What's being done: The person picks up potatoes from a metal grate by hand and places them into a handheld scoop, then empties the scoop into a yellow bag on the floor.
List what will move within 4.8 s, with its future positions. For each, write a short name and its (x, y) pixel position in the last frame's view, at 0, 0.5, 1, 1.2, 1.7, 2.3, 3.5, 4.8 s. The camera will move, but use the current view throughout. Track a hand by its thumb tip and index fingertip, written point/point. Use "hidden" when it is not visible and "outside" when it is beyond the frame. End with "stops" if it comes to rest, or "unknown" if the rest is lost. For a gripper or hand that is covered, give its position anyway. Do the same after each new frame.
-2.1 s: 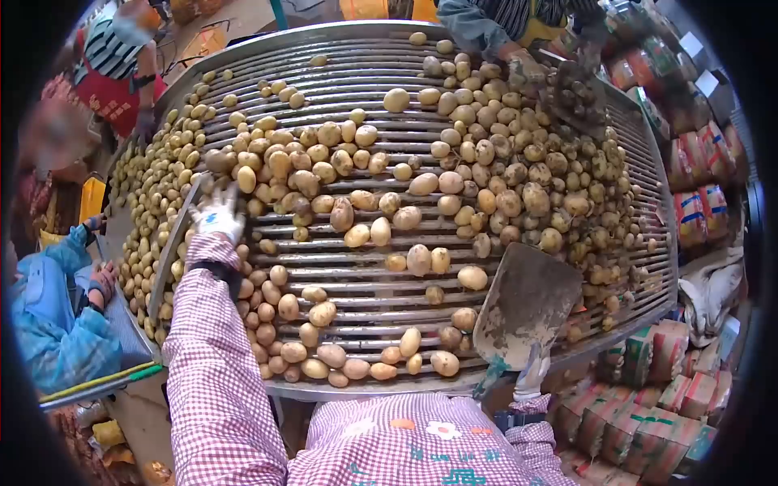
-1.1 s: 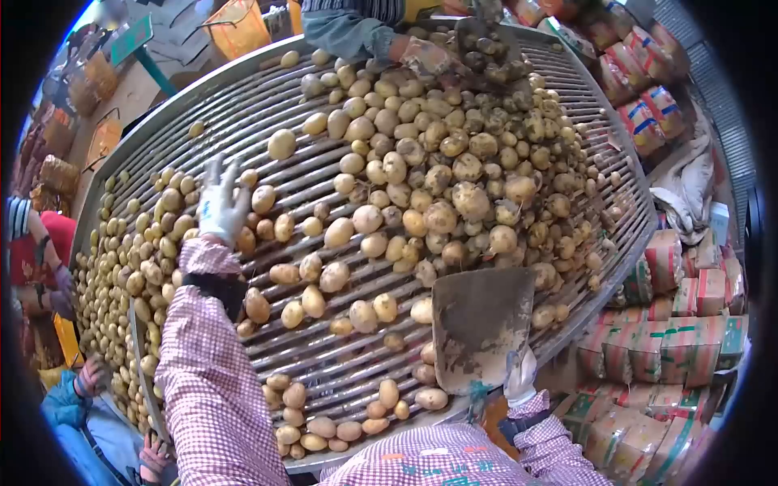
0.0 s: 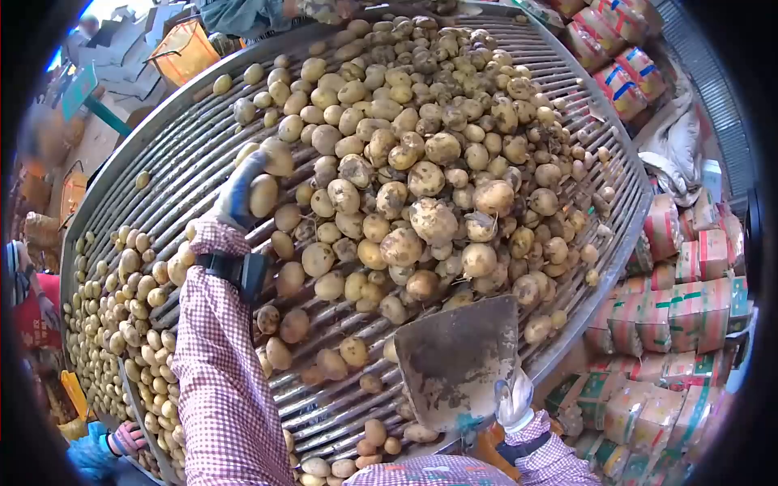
metal scoop with teal handle: (459, 362) (456, 363) (456, 361) (460, 360) (459, 333) (444, 352) (329, 437) (356, 418)
handful of three potatoes: hidden hidden (309, 190) (264, 289) (319, 482) outside hidden hidden
large muddy potato: hidden hidden hidden hidden hidden hidden (433, 302) (355, 405)
left hand: (265, 159)/(281, 153) (352, 130)/(336, 124) (309, 198)/(321, 174) (210, 281)/(270, 249) outside/(297, 456) outside (371, 477)/(376, 467) (384, 479)/(374, 470)
right hand: (500, 384)/(507, 358) (497, 382)/(504, 361) (496, 383)/(503, 362) (496, 386)/(509, 360) (497, 378)/(500, 356) (494, 373)/(483, 376) (434, 343)/(412, 304) (377, 380)/(352, 356)

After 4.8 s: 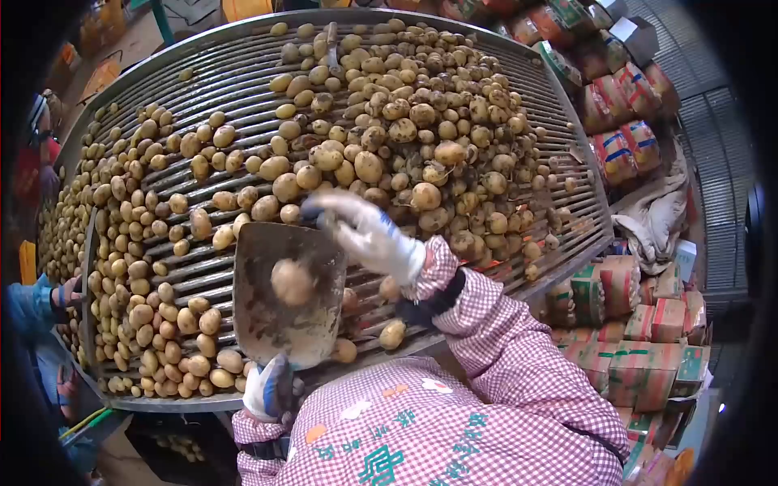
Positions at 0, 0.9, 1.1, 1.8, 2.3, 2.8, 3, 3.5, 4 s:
metal scoop with teal handle: (288, 295) (290, 303) (294, 305) (336, 326) (376, 334) (363, 347) (328, 351) (302, 358) (297, 353)
large muddy potato: (292, 282) (271, 333) (276, 337) (317, 359) (360, 367) (350, 380) (318, 385) (290, 391) (287, 389)
mud-speckled potato: hidden (269, 299) (275, 301) (318, 324) (362, 332) (346, 349) (311, 352) (281, 359) (279, 356)
round yellow potato: hidden (429, 197) (433, 214) (440, 270) (461, 295) (372, 339) (341, 357) (312, 362) (309, 358)
left hand: (292, 373)/(286, 361) (286, 384)/(280, 369) (294, 380)/(290, 375) (332, 394)/(339, 395) (374, 397)/(375, 391) (364, 412)/(363, 401) (340, 425)/(334, 413) (315, 427)/(309, 414) (312, 427)/(307, 416)
right hand: (325, 216)/(313, 196) (424, 213)/(436, 177) (453, 214)/(433, 190) (460, 249)/(427, 245) (477, 271)/(448, 256) (451, 288)/(447, 262) (444, 258)/(448, 230) (383, 280)/(367, 259) (342, 319)/(326, 300)

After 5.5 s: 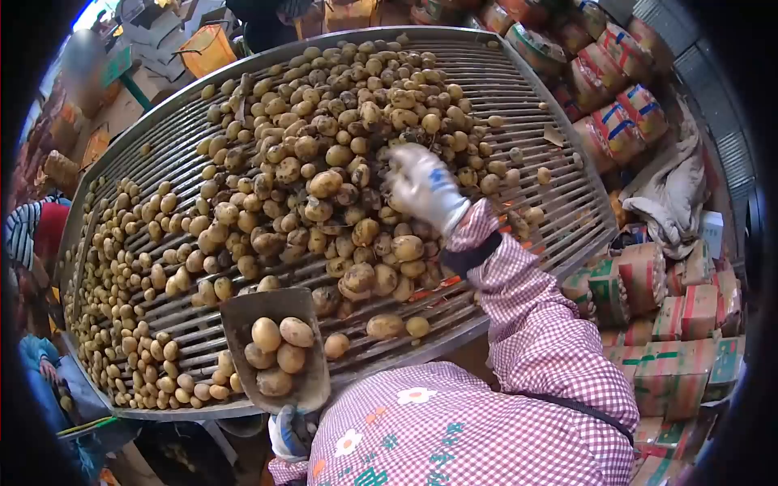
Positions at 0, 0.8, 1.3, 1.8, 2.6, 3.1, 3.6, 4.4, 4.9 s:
metal scoop with teal handle: (276, 349) (258, 343) (234, 366) (229, 379) (225, 389) (238, 410) stops
large muddy potato: (274, 382) (265, 378) (245, 400) (240, 409) (244, 419) (258, 437) stops
mud-speckled potato: (259, 355) (245, 355) (222, 379) (219, 390) (218, 404) (232, 424) stops
round yellow potato: (291, 357) (273, 352) (250, 373) (244, 384) (239, 393) (252, 410) stops
oval pinkish potato: (297, 332) (271, 327) (246, 348) (239, 363) (227, 371) (238, 390) stops
smooth pale yellow potato: (266, 334) (246, 334) (220, 358) (217, 373) (209, 385) (222, 405) (229, 399) stops
left hand: (286, 410)/(294, 409) (278, 402)/(286, 404) (263, 422)/(269, 416) (254, 427)/(261, 424) (260, 436)/(268, 431) (279, 453)/(286, 447) stops
right hand: (391, 179)/(391, 159) (360, 211)/(370, 178) (278, 214)/(307, 179) (204, 193)/(229, 160) (225, 329)/(209, 300) (293, 259)/(283, 237) (272, 288)/(259, 268) (366, 198)/(333, 203) (384, 174)/(382, 151)

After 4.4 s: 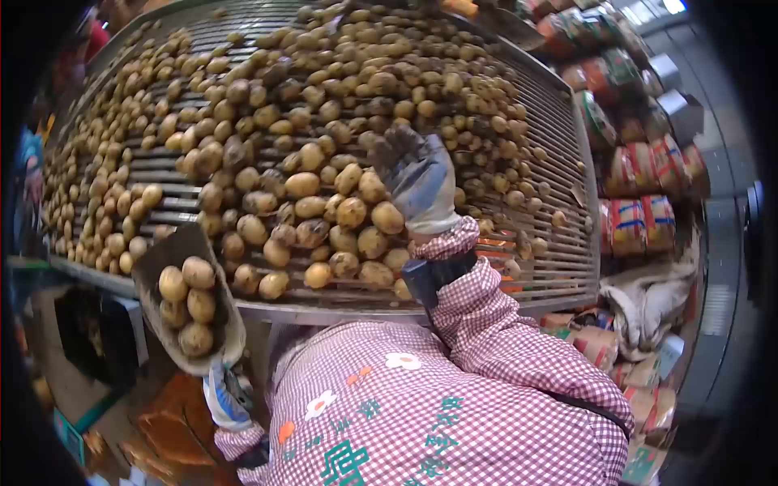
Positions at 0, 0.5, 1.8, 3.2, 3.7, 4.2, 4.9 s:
metal scoop with teal handle: (190, 299) (191, 296) (248, 258) (238, 264) stops
large muddy potato: (196, 339) (193, 337) (237, 298) (232, 303) stops
mud-speckled potato: (174, 312) (174, 308) (229, 264) (218, 273) stops
round yellow potato: (202, 305) (202, 305) (262, 277) (251, 284) (253, 279) stops
oval pinkish potato: (198, 272) (201, 275) (273, 252) (258, 260) (262, 255) (263, 254) (266, 246)
smooth pale yellow potato: (173, 283) (176, 281) (243, 244) (228, 254) (231, 249) stops
oval potato with dark patches: hidden (454, 129) (259, 220) (239, 231) (243, 224) (244, 224) (249, 215)
left hand: (212, 362)/(223, 358) (211, 362)/(221, 357) (249, 330)/(250, 316) (242, 330)/(252, 345) (242, 324)/(249, 350) (240, 330)/(252, 329) (239, 329)/(254, 331)
right hand: (436, 140)/(402, 129) (445, 136)/(453, 118) (457, 132)/(464, 130) (503, 135)/(509, 115) (468, 133)/(475, 114) (400, 103)/(409, 82) (356, 125)/(335, 116)

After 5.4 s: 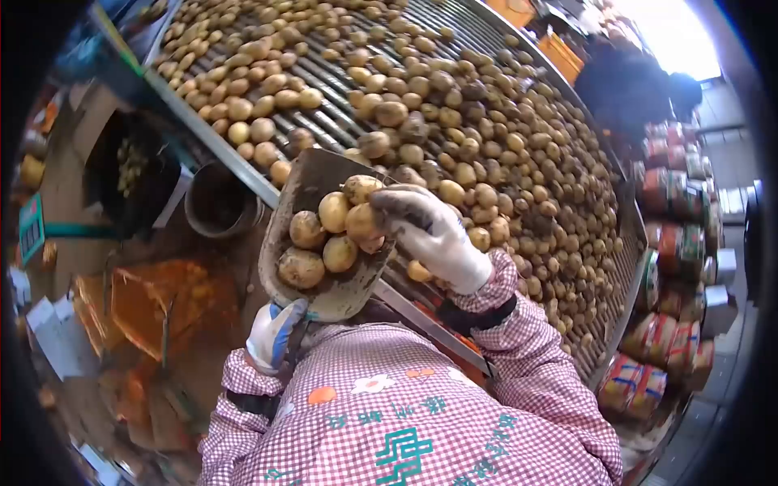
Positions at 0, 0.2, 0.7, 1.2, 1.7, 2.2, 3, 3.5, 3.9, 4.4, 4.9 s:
metal scoop with teal handle: (328, 234) (278, 251) (216, 288) (224, 293) (217, 299) (201, 315) (126, 333) (138, 241) (456, 192) (515, 255) (498, 288)
large muddy potato: (300, 269) (260, 289) (211, 324) (218, 325) (214, 328) (206, 344) hidden hidden hidden hidden hidden
mud-speckled potato: (306, 230) (256, 251) (200, 291) (213, 293) (208, 298) (192, 317) hidden hidden hidden hidden hidden
round yellow potato: (340, 254) (303, 269) (229, 298) (239, 306) (231, 308) (215, 320) hidden hidden hidden hidden hidden
oval pinkish potato: (372, 241) (315, 239) (239, 273) (253, 286) (242, 288) (181, 320) hidden hidden hidden hidden hidden
smooth pale yellow potato: (334, 211) (277, 226) (211, 268) (227, 273) (218, 278) (194, 295) hidden hidden hidden hidden hidden
oval potato with dark patches: (362, 190) (302, 201) (223, 242) (220, 263) hidden hidden hidden hidden hidden hidden hidden
round brownish potato: (363, 222) (293, 260) (239, 330) (245, 337) (240, 337) (230, 346) hidden hidden hidden hidden hidden
left hand: (301, 303)/(316, 302) (264, 323)/(282, 321) (218, 349)/(233, 348) (221, 351)/(236, 348) (221, 354)/(233, 346) (218, 369)/(227, 360) (149, 366)/(128, 364) (156, 316)/(159, 304) (348, 249)/(350, 217) (395, 123)/(404, 101) (432, 68)/(431, 67)
right hand: (398, 222)/(383, 195) (345, 239)/(326, 211) (233, 274)/(208, 233) (228, 270)/(208, 250) (226, 273)/(214, 262) (181, 309)/(152, 289) (332, 260)/(321, 236) (333, 277)/(332, 246) (445, 258)/(434, 241) (488, 290)/(477, 273) (463, 304)/(456, 291)

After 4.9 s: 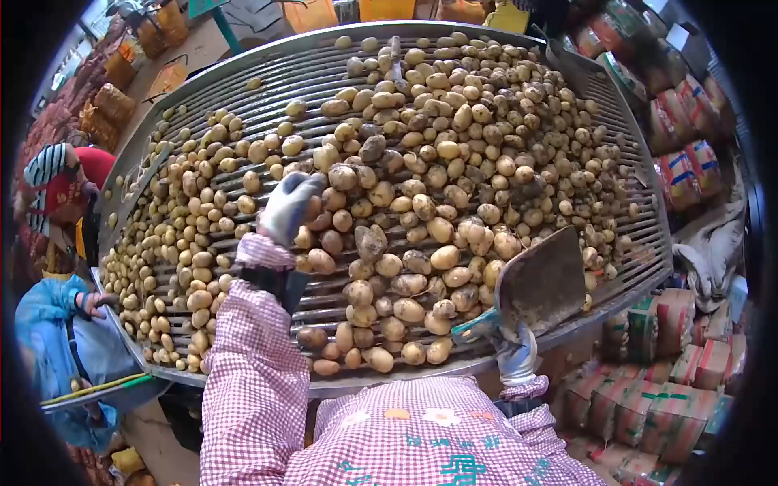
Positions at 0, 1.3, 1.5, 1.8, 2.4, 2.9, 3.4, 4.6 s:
metal scoop with teal handle: (539, 286) (534, 287) (529, 295) (533, 295) (552, 271) (540, 277) (540, 280) (538, 289)
handful of two potatoes: hidden (331, 448) (344, 476) outside hidden hidden hidden hidden
left hand: (325, 193)/(322, 184) (314, 451)/(307, 429) (328, 482)/(321, 469) outside (370, 358)/(357, 333) (356, 268)/(354, 235) (303, 235)/(300, 213) (333, 175)/(331, 164)
right hand: (522, 325)/(510, 316) (512, 319)/(494, 311) (501, 327)/(494, 304) (506, 318)/(489, 313) (534, 327)/(551, 307) (530, 328)/(540, 315) (530, 335)/(540, 320) (528, 339)/(539, 325)

